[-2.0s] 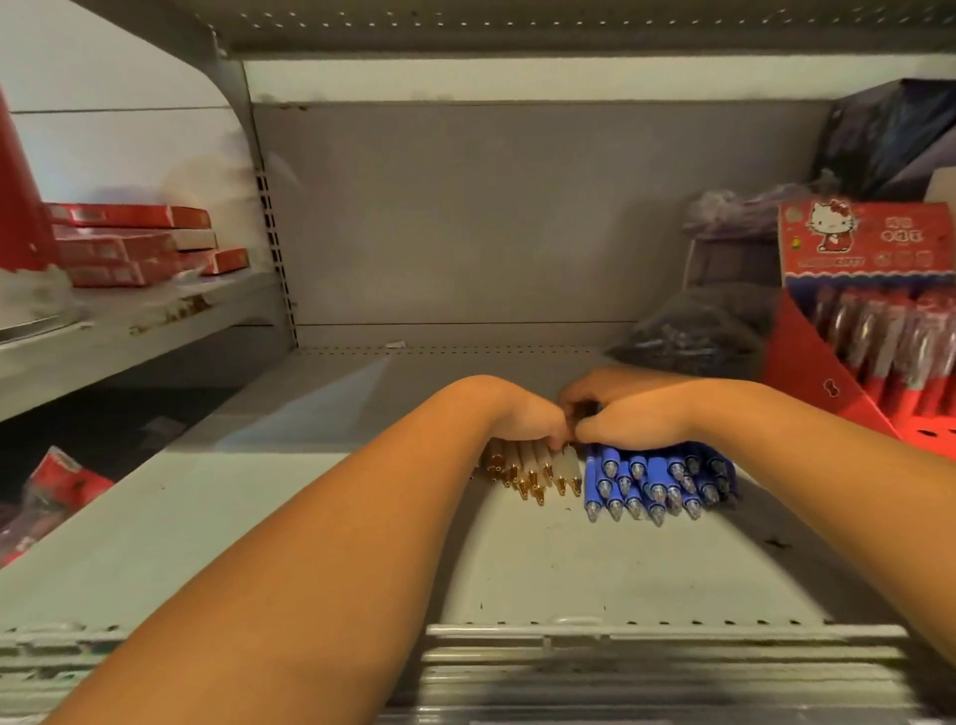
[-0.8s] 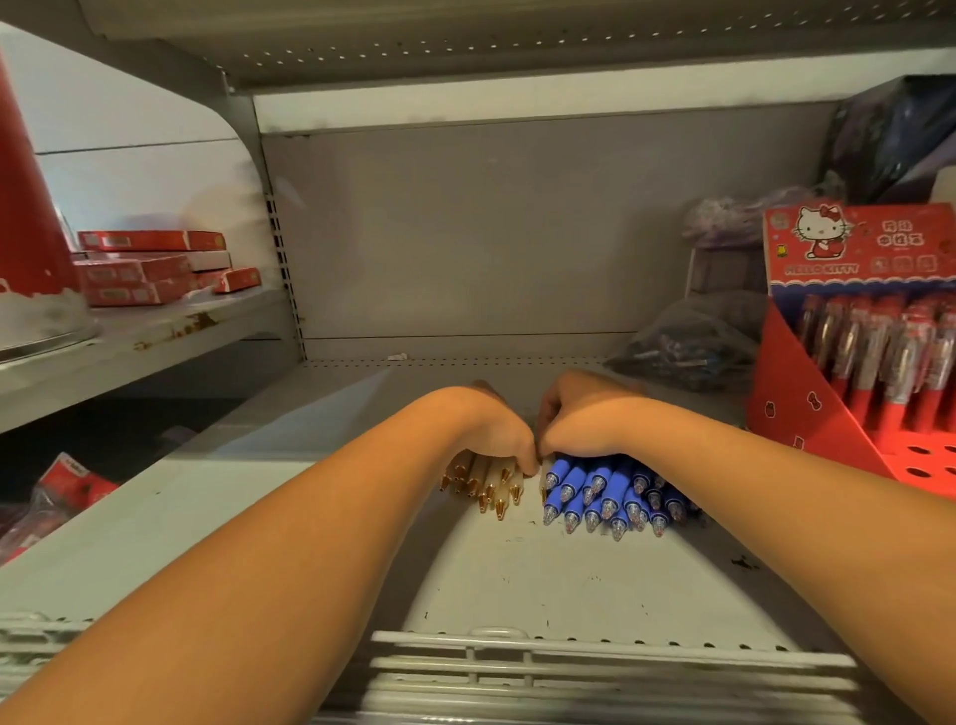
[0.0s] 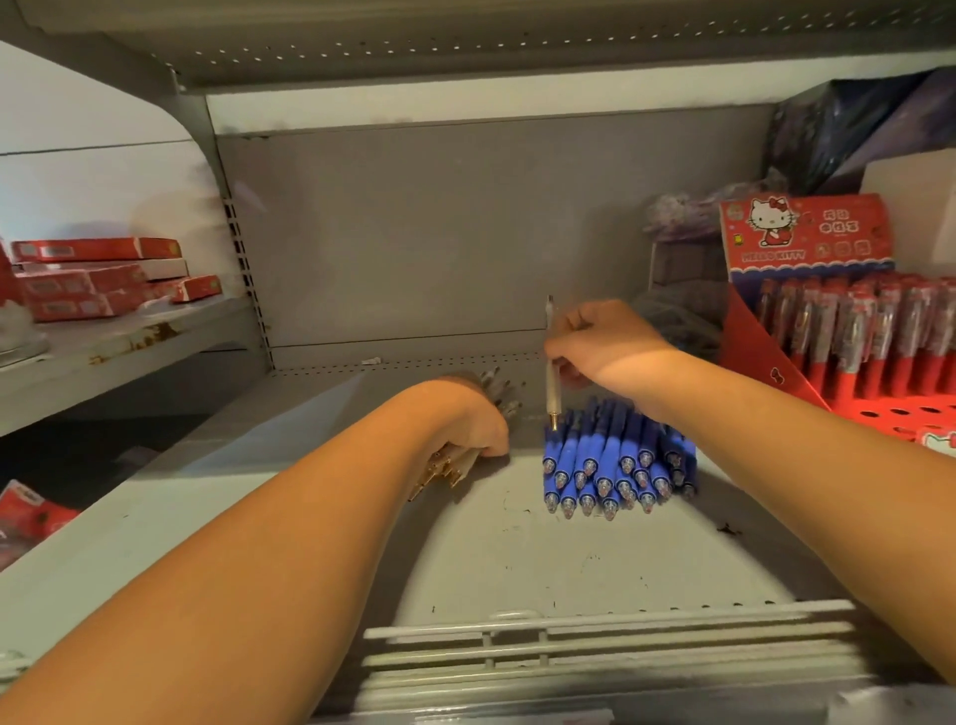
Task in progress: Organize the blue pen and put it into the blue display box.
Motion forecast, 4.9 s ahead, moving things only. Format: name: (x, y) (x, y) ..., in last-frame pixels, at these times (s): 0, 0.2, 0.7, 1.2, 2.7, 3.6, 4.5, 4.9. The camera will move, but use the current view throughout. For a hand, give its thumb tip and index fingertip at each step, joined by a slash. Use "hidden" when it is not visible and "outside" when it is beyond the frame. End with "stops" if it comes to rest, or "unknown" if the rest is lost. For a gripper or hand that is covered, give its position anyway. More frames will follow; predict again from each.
bunch of clear and gold pens: (468, 433) (499, 375) (774, 274) hidden outside outside outside outside
clear and gold pen: (553, 366) (572, 341) outside hidden outside outside outside outside
left hand: (482, 458)/(474, 465) (526, 384)/(499, 395) (880, 302)/(869, 238) unknown
right hand: (551, 354)/(552, 352) (566, 335)/(578, 293) (955, 303)/outside unknown

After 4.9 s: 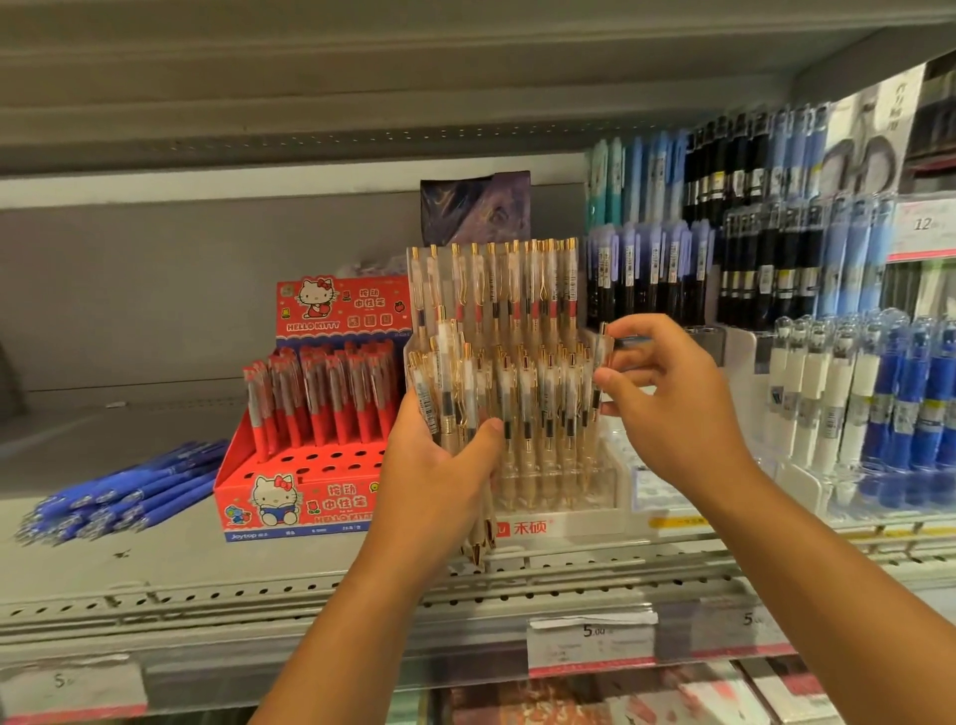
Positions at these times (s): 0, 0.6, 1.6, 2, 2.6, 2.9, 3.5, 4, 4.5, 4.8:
bunch of clear and gold pens: (460, 431) (455, 433) (382, 443) (343, 436) (344, 432) (348, 432) (374, 445) (360, 441) (353, 439) (366, 439)
clear and gold pen: (597, 401) (589, 424) hidden hidden hidden hidden hidden hidden hidden hidden
clear and gold pen: hidden hidden (411, 430) (441, 381) (416, 441) (413, 447) hidden hidden hidden hidden
clear and gold pen: hidden hidden hidden hidden hidden hidden (398, 458) (453, 428) (460, 394) (432, 435)
left hand: (494, 420)/(480, 381) (493, 411)/(484, 388) (426, 422)/(416, 381) (371, 404)/(358, 383) (383, 411)/(364, 383) (394, 416)/(374, 379) (418, 430)/(417, 392) (398, 420)/(388, 390) (387, 416)/(373, 391) (399, 420)/(394, 402)
right hand: (596, 368)/(603, 331) (581, 399)/(613, 346) (414, 390)/(416, 378) (457, 334)/(463, 301) (416, 412)/(410, 383) (414, 415)/(411, 381) (410, 414)/(410, 389) (480, 368)/(481, 344) (488, 343)/(489, 323) (442, 385)/(434, 366)

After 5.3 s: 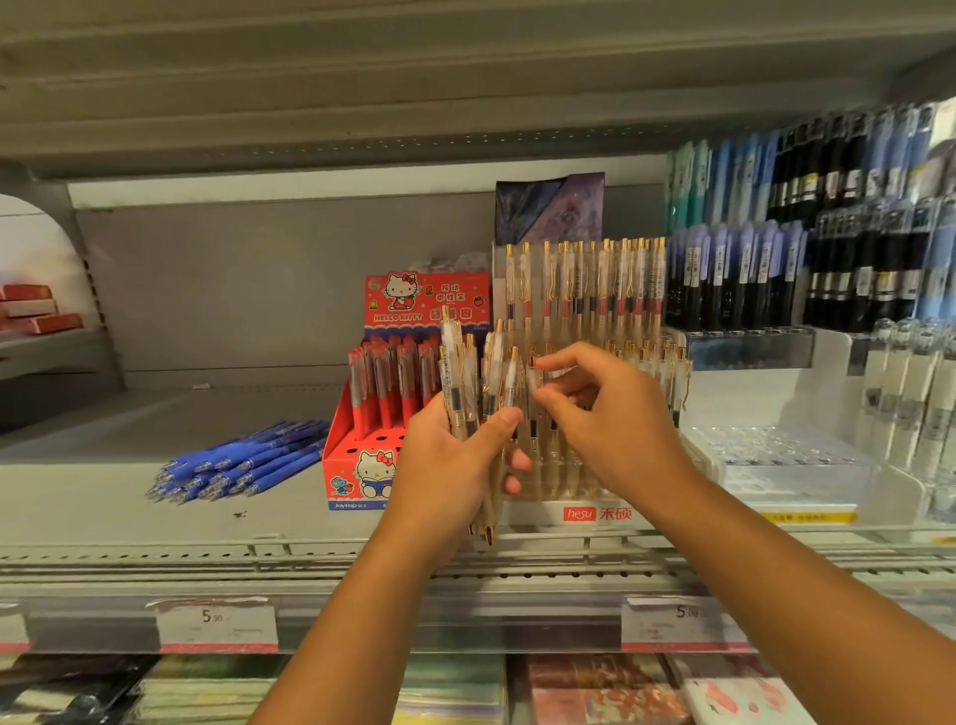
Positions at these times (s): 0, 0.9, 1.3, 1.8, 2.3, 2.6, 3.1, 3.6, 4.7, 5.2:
clear and gold pen: hidden (525, 447) (564, 402) (578, 384) (555, 429) (558, 430) hidden hidden hidden hidden
clear and gold pen: hidden hidden hidden hidden hidden hidden (511, 437) (560, 413) (577, 430) (574, 433)
left hand: (513, 408)/(512, 396) (527, 417)/(533, 394) (506, 407)/(510, 392) (501, 406)/(497, 381) (508, 404)/(502, 380) (511, 403)/(505, 379) (530, 409)/(521, 374) (502, 404)/(498, 383) (495, 399)/(504, 390) (505, 399)/(511, 389)
right hand: (535, 388)/(530, 364) (530, 388)/(544, 375) (572, 339)/(592, 318) (576, 336)/(603, 321) (546, 379)/(554, 368) (567, 371)/(559, 349) (519, 392)/(534, 371) (583, 356)/(592, 335) (582, 388)/(584, 368) (565, 360)/(563, 341)

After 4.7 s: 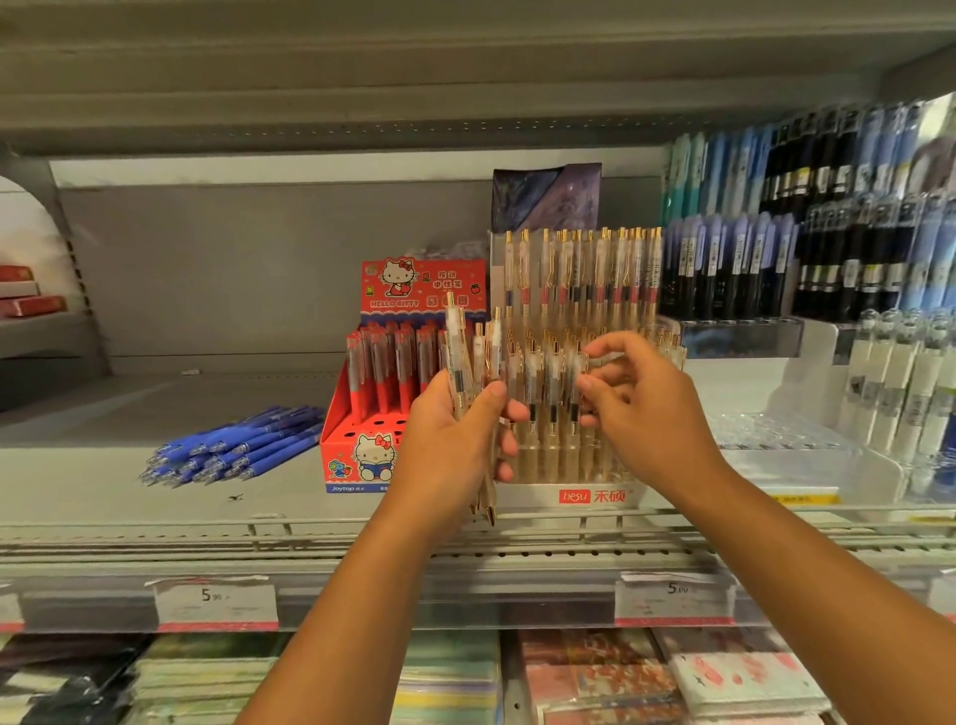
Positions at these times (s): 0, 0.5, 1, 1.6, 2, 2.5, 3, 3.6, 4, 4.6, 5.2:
bunch of clear and gold pens: (474, 404) (480, 407) (484, 410) (468, 403) (467, 399) (474, 404) (492, 411) (476, 409) (469, 408) (480, 407) (483, 407)
clear and gold pen: hidden hidden (517, 390) (623, 356) (606, 383) (594, 415) hidden hidden hidden hidden hidden
clear and gold pen: hidden hidden hidden hidden hidden hidden (513, 422) (563, 400) (639, 365) (632, 397) (630, 407)
left hand: (495, 382)/(504, 374) (505, 382)/(512, 373) (518, 389)/(527, 377) (499, 374)/(503, 382) (491, 383)/(489, 377) (505, 382)/(507, 371) (529, 396)/(535, 376) (503, 379)/(511, 383) (501, 380)/(498, 398) (505, 378)/(514, 385) (505, 381)/(529, 383)
right hand: (580, 374)/(582, 353) (565, 344)/(563, 326) (530, 343)/(534, 310) (628, 310)/(647, 285) (605, 338)/(621, 318) (589, 370)/(598, 355) (535, 368)/(555, 351) (590, 347)/(592, 327) (662, 317)/(666, 291) (633, 354)/(631, 330) (623, 355)/(632, 328)

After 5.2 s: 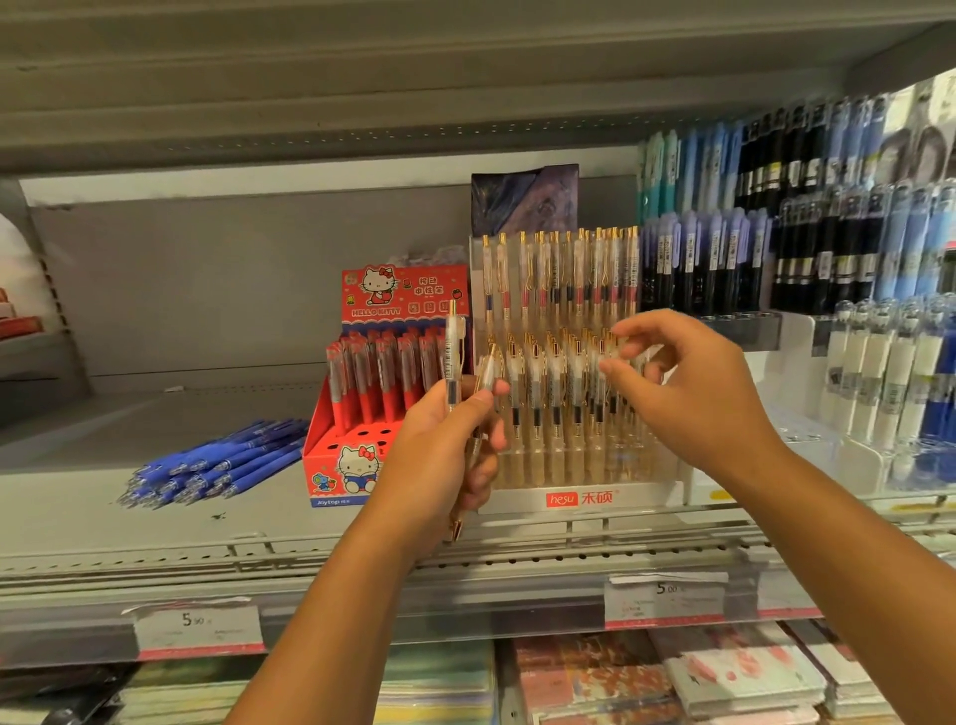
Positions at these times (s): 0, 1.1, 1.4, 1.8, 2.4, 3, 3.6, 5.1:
bunch of clear and gold pens: (465, 414) (465, 409) (469, 406) (467, 408) (465, 416) (468, 419) (467, 383) hidden
clear and gold pen: hidden (591, 372) (650, 355) (632, 392) hidden hidden hidden hidden
clear and gold pen: hidden hidden hidden hidden (488, 432) (492, 432) (647, 366) hidden
left hand: (486, 387)/(510, 388) (500, 395)/(524, 402) (494, 383)/(516, 400) (497, 397)/(510, 417) (512, 403)/(519, 399) (519, 400)/(528, 403) (477, 372)/(483, 431) (625, 413)/(656, 414)
right hand: (603, 356)/(611, 328) (612, 313)/(624, 296) (654, 300)/(678, 287) (619, 338)/(642, 332) (621, 338)/(626, 325) (516, 383)/(502, 362) (663, 305)/(672, 291) (666, 345)/(663, 315)

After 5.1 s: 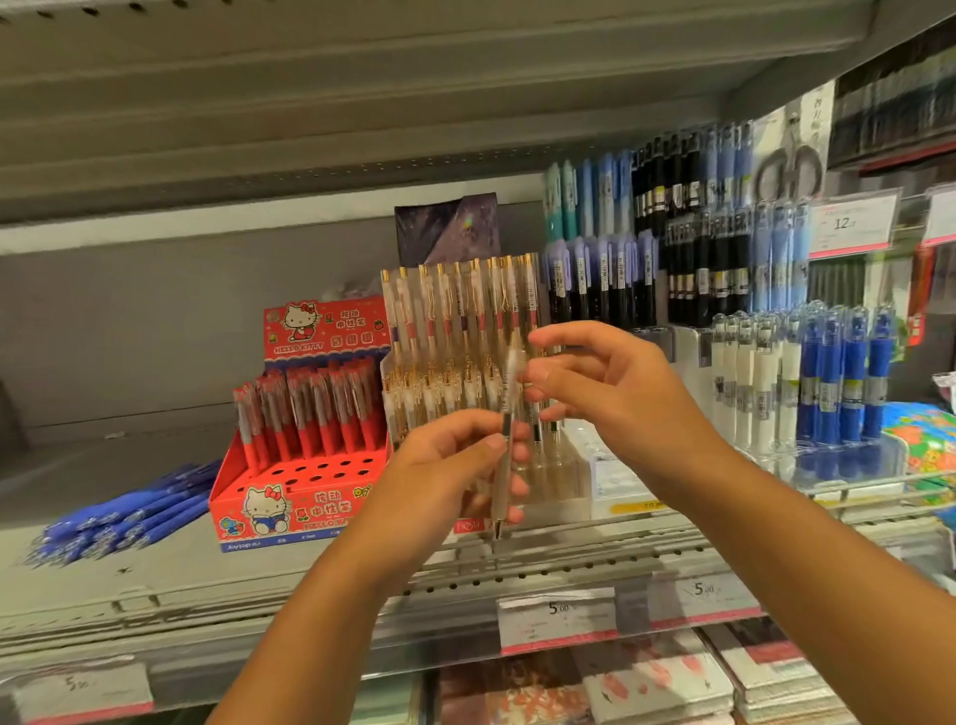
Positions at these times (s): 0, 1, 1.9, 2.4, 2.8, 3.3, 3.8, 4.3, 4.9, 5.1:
bunch of blue pens: (126, 514) (126, 514) (126, 514) (126, 514) (126, 514) (126, 514) (115, 522) (107, 518) (67, 518) (62, 517)
clear and gold pen: (506, 431) (574, 384) (567, 421) hidden hidden hidden hidden hidden hidden hidden
left hand: (501, 439)/(529, 438) (551, 430)/(521, 338) (527, 393)/(507, 323) (97, 585)/(94, 529) outside (104, 486)/(68, 505) (145, 492)/(109, 519) (124, 500)/(108, 516) (134, 517)/(95, 501) (117, 519)/(86, 514)
right hand: (530, 371)/(530, 342) (573, 335)/(579, 314) (565, 379)/(573, 355) (220, 536)/(193, 502) (28, 551)/(19, 526) (102, 471)/(111, 464) (170, 473)/(190, 480) (171, 466)/(166, 474) (174, 454)/(176, 462) (174, 450)/(170, 459)

